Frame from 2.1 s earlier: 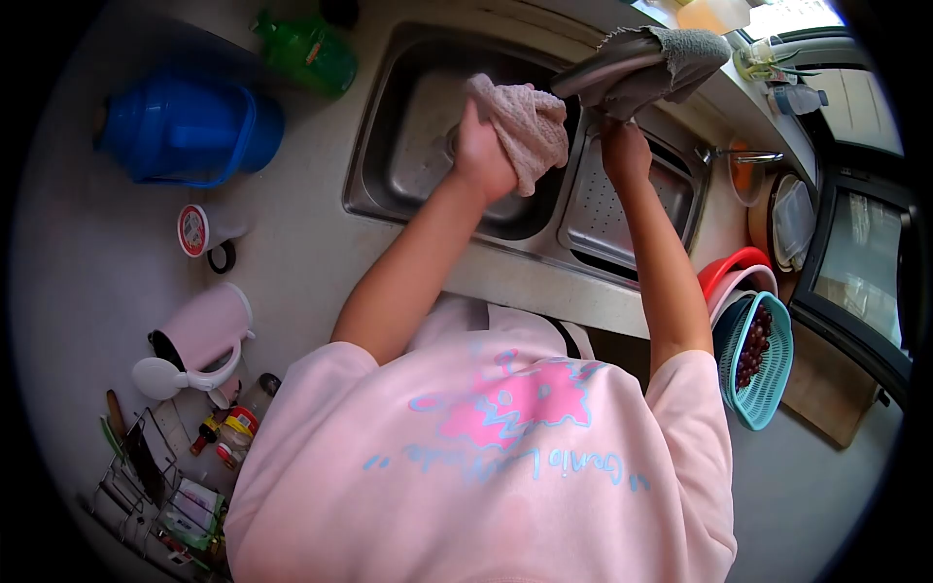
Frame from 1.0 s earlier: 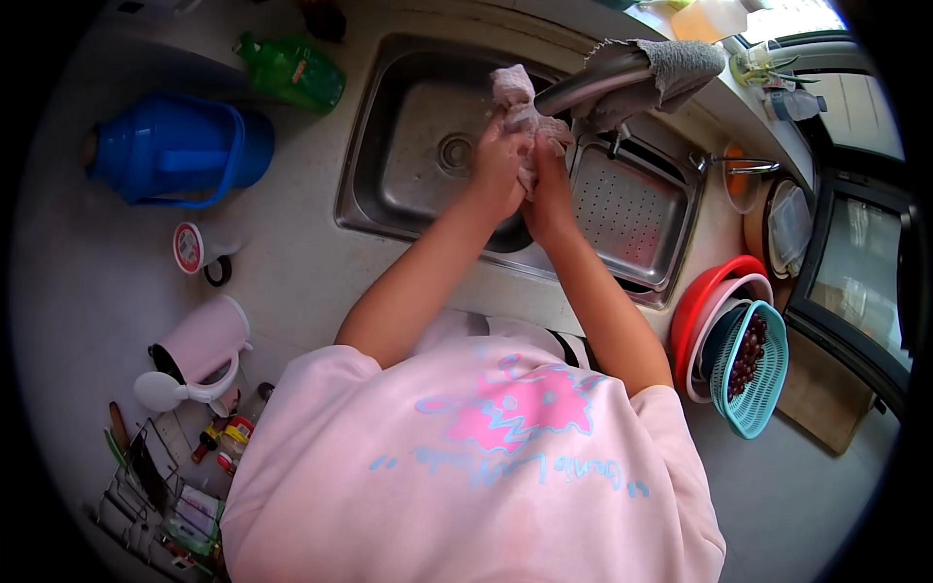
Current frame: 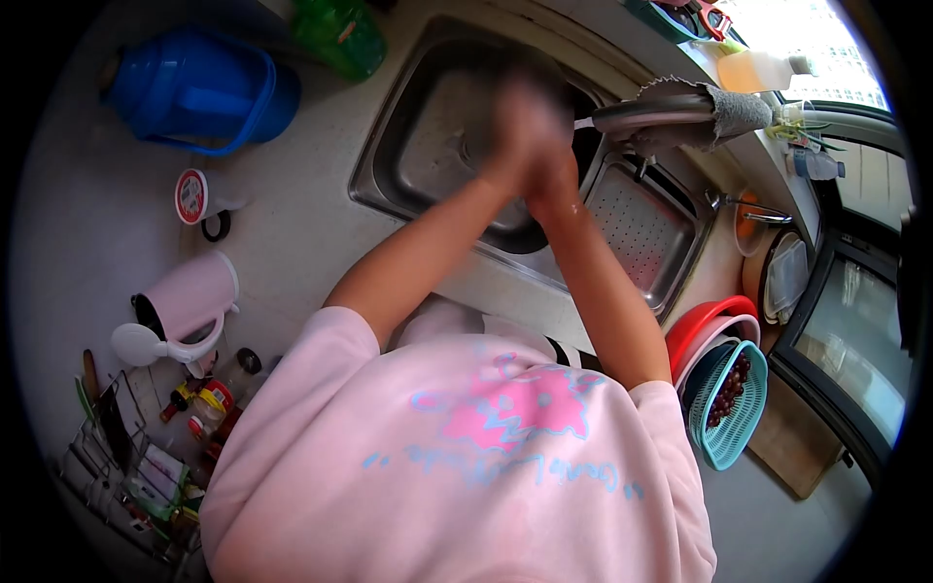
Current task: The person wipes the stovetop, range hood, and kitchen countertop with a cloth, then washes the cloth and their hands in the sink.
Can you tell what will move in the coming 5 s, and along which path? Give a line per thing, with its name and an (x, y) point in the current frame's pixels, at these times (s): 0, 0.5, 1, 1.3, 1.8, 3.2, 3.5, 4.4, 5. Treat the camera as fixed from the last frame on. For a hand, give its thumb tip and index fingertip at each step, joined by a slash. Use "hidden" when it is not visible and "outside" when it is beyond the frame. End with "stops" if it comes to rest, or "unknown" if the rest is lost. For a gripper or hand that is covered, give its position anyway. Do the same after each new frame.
pink cloth: (535, 114) (532, 107) (546, 128) (553, 141) (547, 149) (561, 135) (528, 115) (534, 124) (514, 121)
left hand: (549, 107)/(546, 82) (540, 90)/(529, 77) (571, 101)/(568, 105) (562, 101)/(569, 124) (532, 121)/(534, 115) (528, 120)/(526, 109) (524, 104)/(514, 100) (588, 125)/(588, 111) (538, 86)/(561, 105)
right hand: (548, 121)/(531, 104) (554, 127)/(521, 112) (599, 190)/(575, 180) (592, 167)/(569, 159) (566, 128)/(551, 123) (594, 130)/(584, 122) (535, 164)/(547, 162) (495, 191)/(506, 186) (531, 98)/(524, 92)

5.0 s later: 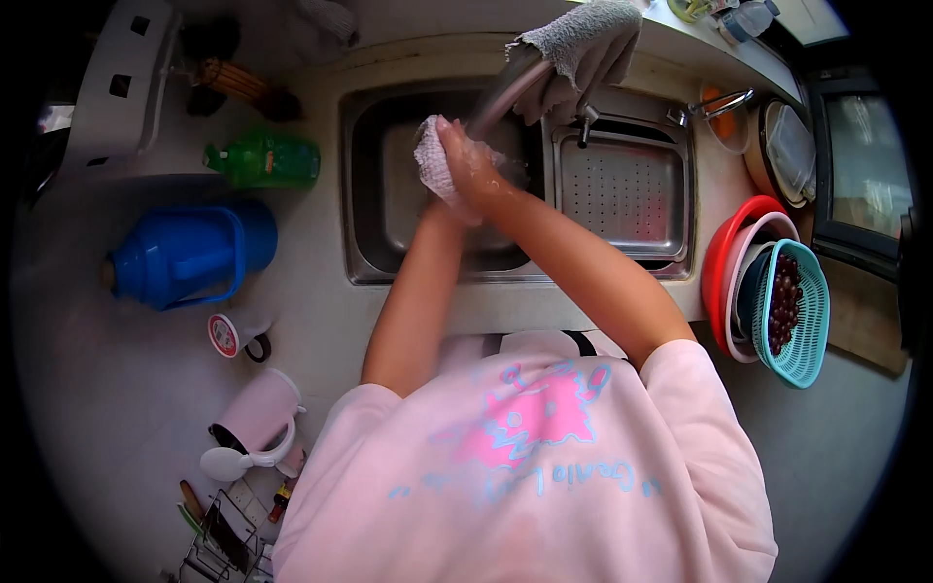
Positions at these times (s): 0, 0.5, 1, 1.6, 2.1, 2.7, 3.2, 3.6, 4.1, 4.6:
pink cloth: (436, 160) (470, 191) (458, 161) (453, 161) (459, 169) (444, 153) (433, 147) (437, 152) (453, 149) (450, 139)
left hand: (435, 120)/(470, 121) (454, 130)/(474, 129) (445, 136)/(476, 144) (446, 136)/(457, 135) (445, 139)/(460, 135) (410, 139)/(431, 115) (415, 132)/(410, 117) (427, 134)/(420, 120) (411, 133)/(427, 125) (462, 120)/(443, 105)
right hand: (436, 133)/(434, 128) (441, 136)/(433, 147) (451, 130)/(437, 136) (491, 142)/(483, 139) (458, 126)/(445, 132) (452, 134)/(445, 118) (443, 156)/(437, 127) (444, 156)/(439, 134) (486, 145)/(483, 119) (485, 178)/(474, 151)

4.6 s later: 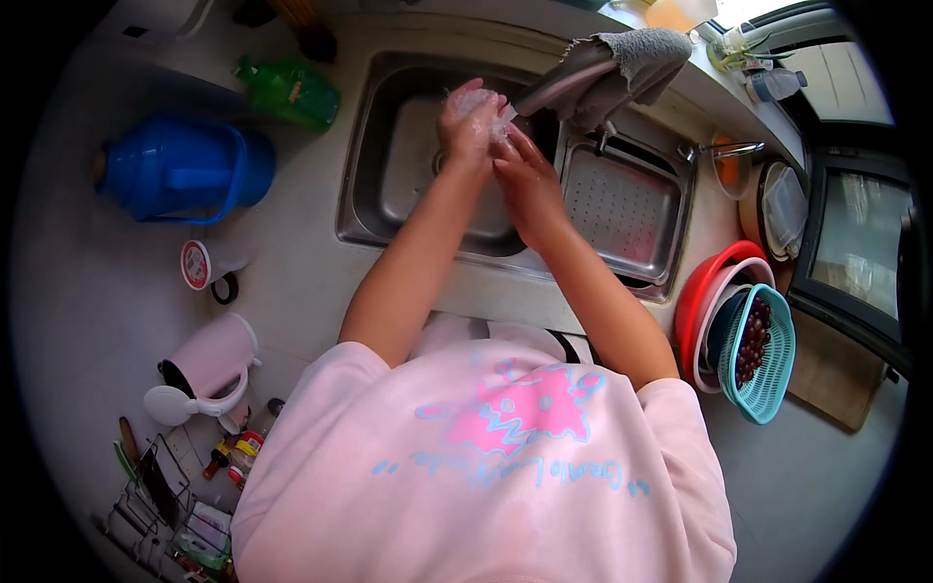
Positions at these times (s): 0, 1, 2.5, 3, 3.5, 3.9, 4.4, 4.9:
pink cloth: (484, 114) (498, 140) (467, 136) (464, 127) (502, 131) (510, 132) (499, 122) (477, 120)
left hand: (501, 99)/(484, 82) (467, 94)/(492, 112) (506, 137)/(505, 115) (473, 116)/(486, 101) (497, 128)/(504, 120) (489, 126)/(494, 115) (490, 112)/(495, 98) (459, 107)/(466, 92)
right hand: (509, 157)/(503, 130) (521, 130)/(519, 128) (491, 199)/(484, 178) (485, 130)/(477, 120) (508, 110)/(490, 102) (506, 112)/(493, 105) (506, 116)/(498, 110) (480, 137)/(482, 117)

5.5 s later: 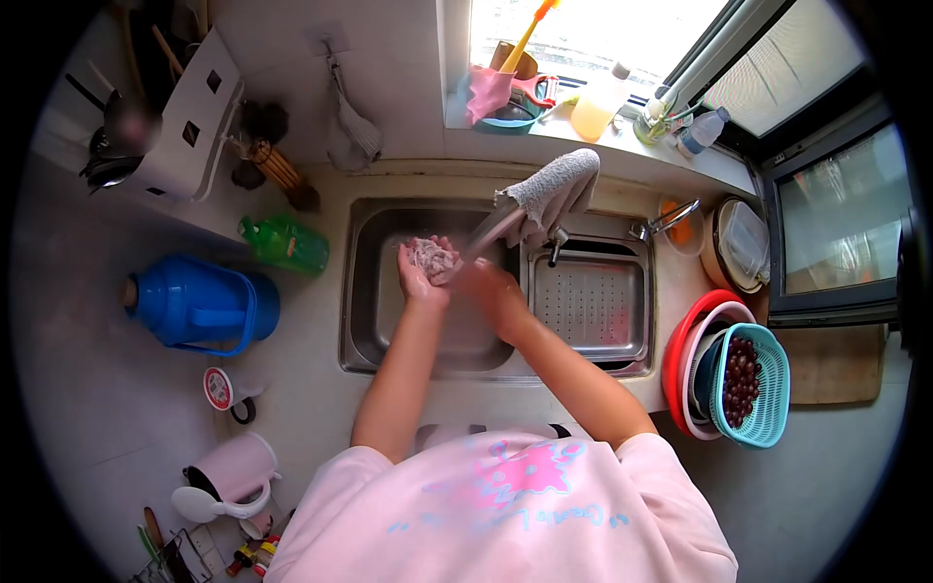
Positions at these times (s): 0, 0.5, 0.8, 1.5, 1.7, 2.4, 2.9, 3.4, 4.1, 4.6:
pink cloth: (433, 258) (457, 269) (450, 278) (465, 286) (453, 286) (425, 294) (429, 304) (444, 295) (423, 285) (419, 297)
left hand: (403, 242)/(423, 232) (447, 246)/(465, 246) (432, 251)/(448, 269) (441, 272)/(456, 260) (428, 266)/(447, 265) (412, 263)/(425, 294) (415, 261)/(421, 294) (413, 271)/(440, 264) (410, 259)/(421, 286) (404, 258)/(413, 290)
right hand: (478, 267)/(460, 261) (561, 269)/(543, 271) (553, 250)/(546, 255) (449, 285)/(449, 273) (435, 282)/(440, 274) (438, 303)/(432, 300) (428, 331)/(438, 266) (419, 305)/(433, 274) (427, 285)/(440, 262) (404, 328)/(411, 274)

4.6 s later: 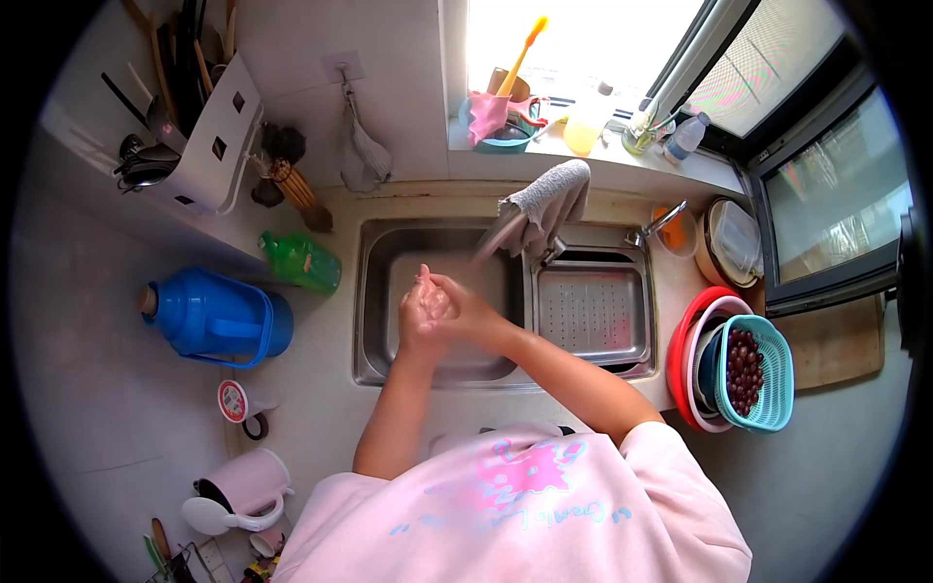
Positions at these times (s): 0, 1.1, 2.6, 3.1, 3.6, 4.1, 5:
pink cloth: (433, 302) (433, 298) hidden (404, 322) (420, 326) (446, 315) hidden
left hand: (418, 266)/(427, 295) (400, 268)/(419, 301) (432, 277)/(447, 290) (382, 286)/(395, 328) (415, 309)/(417, 301) (403, 306)/(429, 307) (440, 296)/(458, 329)
right hand: (421, 328)/(425, 281) (419, 312)/(426, 283) (427, 283)/(419, 299) (430, 301)/(427, 306) (430, 361)/(444, 286) (411, 326)/(412, 316) (461, 319)/(440, 305)

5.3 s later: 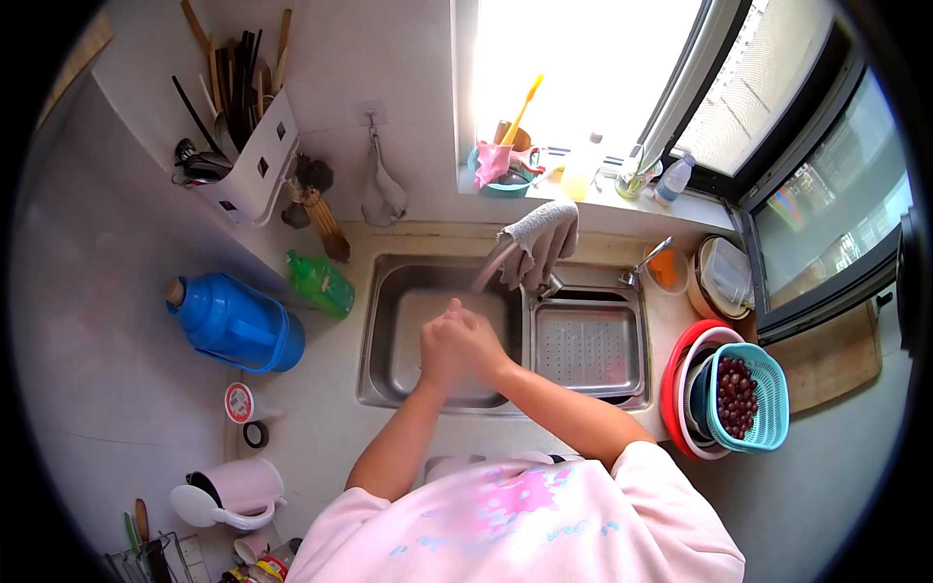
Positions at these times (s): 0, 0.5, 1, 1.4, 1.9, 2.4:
pink cloth: hidden hidden hidden hidden (422, 358) (458, 385)
left hand: (456, 307)/(464, 331) (456, 308)/(469, 316) (453, 297)/(461, 320) (428, 298)/(446, 318) (403, 334)/(415, 315) (442, 393)/(433, 367)
right hand: (441, 320)/(438, 330) (449, 318)/(445, 330) (444, 308)/(438, 322) (426, 312)/(419, 325) (473, 370)/(468, 352) (482, 371)/(477, 365)

